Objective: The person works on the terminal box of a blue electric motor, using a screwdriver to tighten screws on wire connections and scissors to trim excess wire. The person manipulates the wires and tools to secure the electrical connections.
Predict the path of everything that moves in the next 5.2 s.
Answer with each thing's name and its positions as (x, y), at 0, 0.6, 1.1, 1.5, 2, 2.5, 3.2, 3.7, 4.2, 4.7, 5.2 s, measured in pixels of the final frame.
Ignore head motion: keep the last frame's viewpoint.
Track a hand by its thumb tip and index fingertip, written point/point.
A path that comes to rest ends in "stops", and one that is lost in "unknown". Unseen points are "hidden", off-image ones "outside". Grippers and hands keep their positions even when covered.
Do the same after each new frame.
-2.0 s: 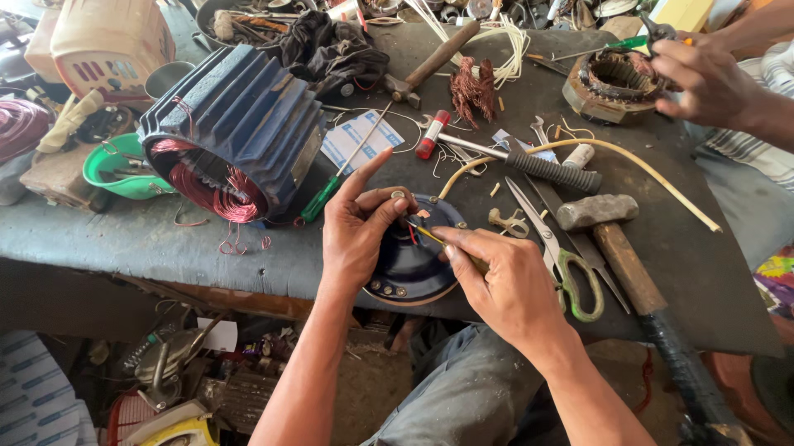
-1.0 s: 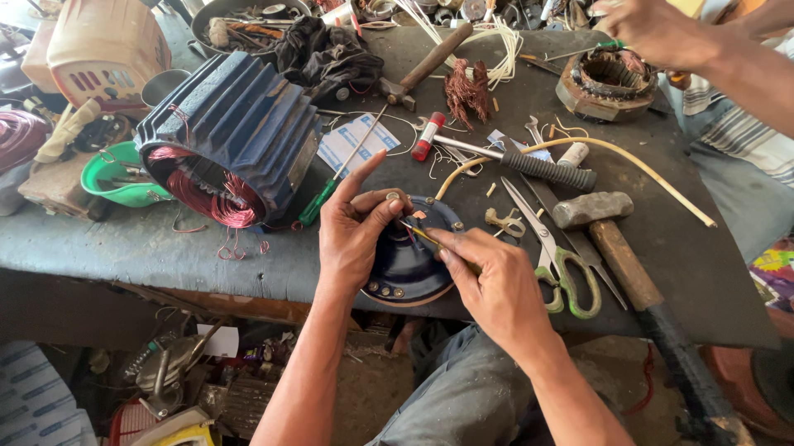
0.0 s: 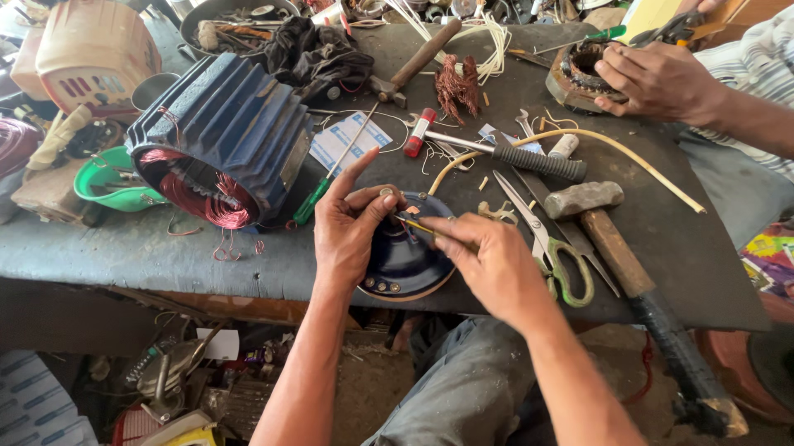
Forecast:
small yellow-handled screwdriver: (437, 233) (416, 241) (418, 248) (411, 269) (407, 272) (418, 246) (401, 272) (403, 247) (397, 253) (404, 247) (410, 244)
left hand: (395, 198)/(376, 150) (398, 197)/(377, 151) (399, 198)/(379, 152) (403, 198)/(380, 149) (415, 201)/(422, 148) (407, 199)/(413, 148) (410, 200)/(404, 139) (419, 205)/(412, 141) (410, 198)/(403, 142) (404, 206)/(402, 138) (414, 208)/(416, 136)
right hand: (436, 243)/(423, 219) (425, 249)/(421, 227) (428, 254)/(403, 245) (425, 264)/(409, 233) (418, 270)/(408, 233) (425, 268)/(415, 234) (394, 292)/(397, 233) (396, 276)/(401, 241) (387, 281)/(387, 244) (390, 302)/(389, 292) (389, 281)/(387, 276)

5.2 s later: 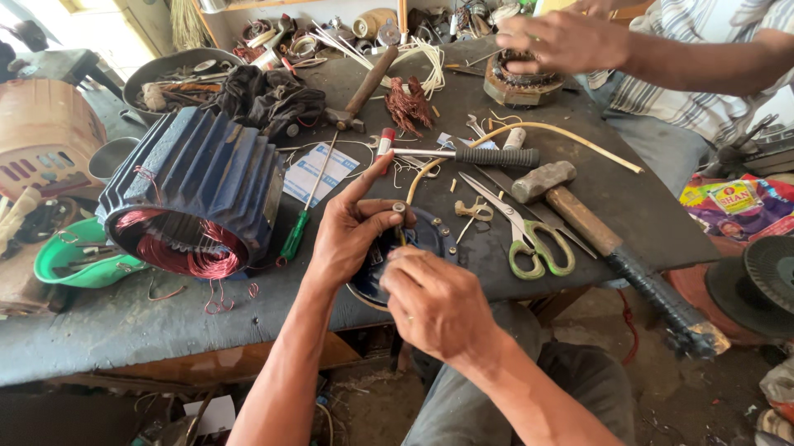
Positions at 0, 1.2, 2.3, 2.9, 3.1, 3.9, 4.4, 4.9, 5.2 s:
small yellow-handled screwdriver: (404, 249) (412, 274) (416, 262) (441, 225) (439, 227) (424, 308) (485, 279) (442, 290) (423, 285)
left hand: (398, 219)/(386, 155) (382, 214)/(356, 163) (383, 207)/(365, 156) (384, 205)/(364, 155) (383, 206)/(363, 155) (403, 235)/(401, 198) (405, 239)/(395, 194) (412, 237)/(389, 183) (409, 236)/(386, 184)
right hand: (392, 286)/(390, 282) (399, 277)/(395, 278) (399, 247)/(399, 233) (405, 232)/(402, 213) (409, 231)/(401, 212) (415, 276)/(398, 264) (458, 265)/(458, 253) (427, 289)/(431, 277) (407, 281)/(414, 270)

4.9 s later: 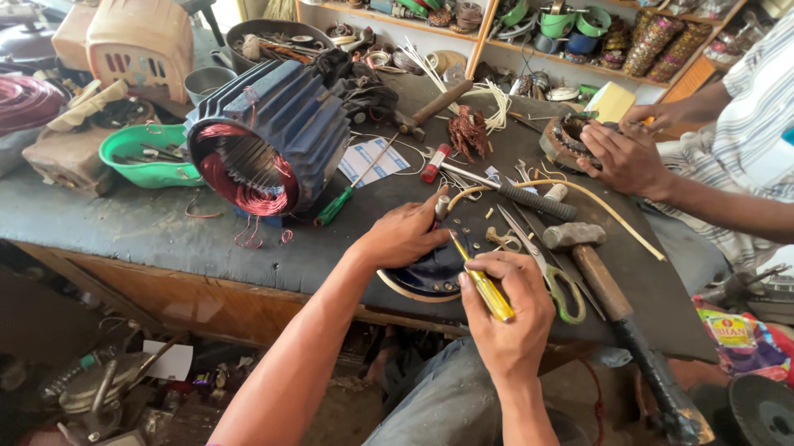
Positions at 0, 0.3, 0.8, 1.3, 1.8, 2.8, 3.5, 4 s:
small yellow-handled screwdriver: (480, 280) (464, 270) (448, 268) (424, 247) (433, 240) (468, 259) (477, 241) (479, 237)
left hand: (450, 236)/(444, 183) (446, 235)/(440, 184) (449, 235)/(436, 185) (440, 238)/(438, 185) (440, 235)/(437, 183) (440, 200)/(451, 167) (439, 197)/(437, 140) (437, 191)/(431, 195)
right hand: (466, 275)/(475, 265) (450, 263)/(461, 253) (433, 259)/(440, 241) (410, 238)/(424, 234) (420, 235)/(426, 225) (450, 257)/(458, 248) (467, 246)/(473, 230) (476, 235)/(468, 230)

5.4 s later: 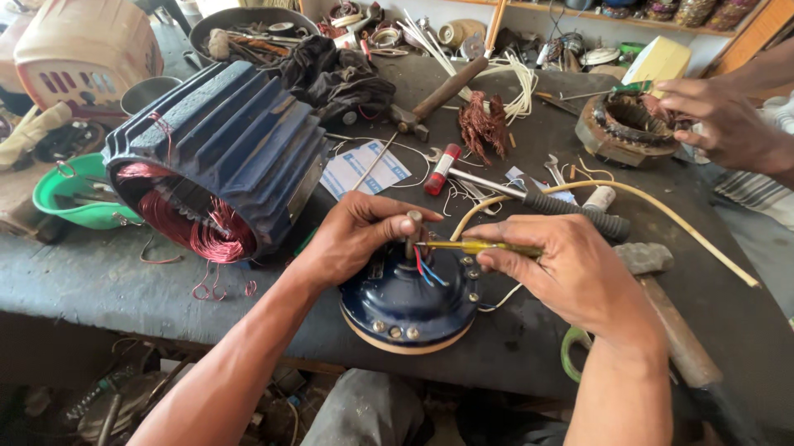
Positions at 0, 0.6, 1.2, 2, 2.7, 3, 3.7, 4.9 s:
small yellow-handled screwdriver: (479, 247) (463, 254) (458, 272) (456, 280) (450, 267) (453, 266) (450, 281) (447, 273)
round dark blue fan motor with shaft and wires: (409, 289) (405, 294) (409, 295) (412, 301) (405, 302) stops
left hand: (419, 225)/(435, 219) (409, 237)/(428, 225) (416, 227)/(425, 216) (414, 199)/(429, 169) (403, 158)/(445, 188) (403, 155)/(442, 201) (413, 161)/(440, 211) (425, 171)/(447, 217)
right hand: (484, 263)/(478, 236) (472, 268)/(454, 240) (445, 292)/(443, 258) (444, 297)/(434, 265) (452, 278)/(431, 266) (451, 276)/(431, 262) (436, 295)/(431, 273) (454, 281)/(441, 268)

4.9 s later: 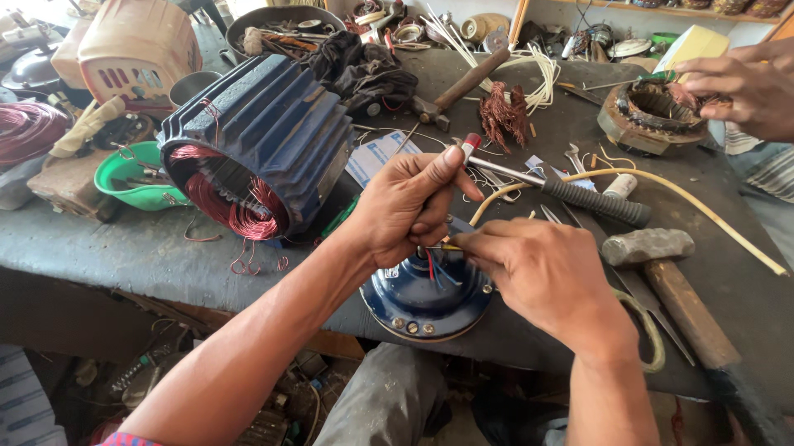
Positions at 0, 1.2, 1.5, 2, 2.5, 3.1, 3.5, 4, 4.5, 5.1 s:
small yellow-handled screwdriver: (469, 251) (468, 267) (463, 268) (462, 260) (449, 265) (462, 253) (458, 249) (456, 240) (468, 251) (476, 268)
left hand: (447, 147)/(470, 195) (449, 148)/(470, 197) (449, 148)/(471, 196) (450, 149)/(469, 198) (449, 149)/(468, 199) (444, 144)/(463, 193) (445, 151)/(463, 198) (432, 161)/(458, 189) (435, 231)/(433, 193) (439, 233)/(438, 175)
right hand: (476, 259)/(464, 246) (466, 285)/(474, 272) (457, 283)/(463, 271) (476, 266)/(472, 268) (466, 278)/(456, 266) (475, 260)/(450, 246) (467, 266)/(459, 251) (470, 252)/(448, 236) (479, 269)/(450, 237) (462, 278)/(457, 251)

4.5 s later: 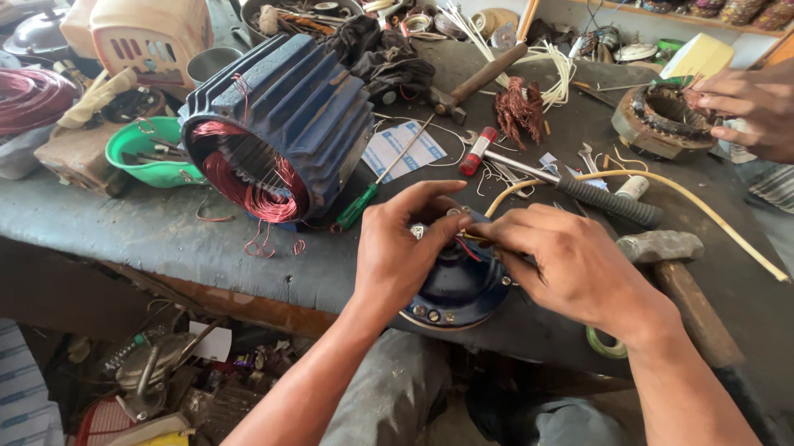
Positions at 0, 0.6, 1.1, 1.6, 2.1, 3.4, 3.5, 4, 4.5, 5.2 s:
small yellow-handled screwdriver: (494, 243) (502, 261) (488, 243) (485, 240) (484, 229) (493, 245) (493, 248) (492, 238) (487, 235) (564, 236)
round dark blue fan motor with shaft and wires: (449, 271) (453, 271) (448, 269) (448, 269) (448, 268) (444, 277) (445, 277) (449, 280) (441, 280) (427, 273)
left hand: (461, 220)/(461, 182) (464, 223)/(467, 164) (461, 211)/(442, 144) (457, 212)/(443, 147) (456, 212)/(438, 147) (482, 172)/(498, 131) (495, 158)/(517, 145) (488, 146)/(518, 178) (477, 161)/(509, 176) (375, 298)/(378, 257)
right hand: (503, 262)/(476, 227) (487, 269)/(482, 242) (485, 256)/(471, 230) (485, 257)/(477, 231) (498, 235)/(474, 217) (506, 262)/(478, 236) (496, 262)/(473, 237) (499, 253)/(485, 237) (488, 246)/(475, 230) (549, 248)/(560, 222)

